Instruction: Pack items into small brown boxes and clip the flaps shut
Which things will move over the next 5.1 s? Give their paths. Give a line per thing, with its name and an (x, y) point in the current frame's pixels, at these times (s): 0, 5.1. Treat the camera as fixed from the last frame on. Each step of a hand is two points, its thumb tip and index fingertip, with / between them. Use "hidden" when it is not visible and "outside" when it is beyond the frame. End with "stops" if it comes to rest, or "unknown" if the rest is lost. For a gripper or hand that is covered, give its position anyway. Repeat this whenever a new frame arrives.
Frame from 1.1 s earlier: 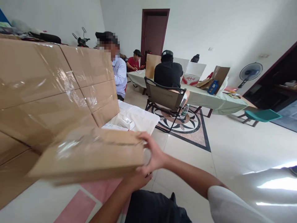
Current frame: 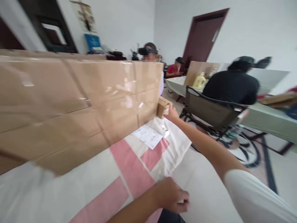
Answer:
left hand: (186, 204)/(183, 202) (88, 192)/(90, 168)
right hand: (163, 117)/(170, 104) (162, 216)/(133, 201)

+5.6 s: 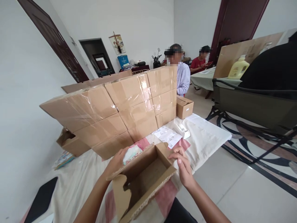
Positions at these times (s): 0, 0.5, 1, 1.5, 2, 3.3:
brown cardboard box with tabbed flaps: (142, 181) (137, 192) (133, 194) (129, 192) (125, 193) (128, 180)
teal and pink soft tissue pack: (132, 154) (136, 165) (140, 179) (133, 188) hidden hidden
right hand: (178, 158)/(168, 159) (166, 168)/(163, 166) (163, 175)/(159, 172) (162, 177)/(163, 160) (146, 172)/(149, 169) (188, 124)/(187, 129)

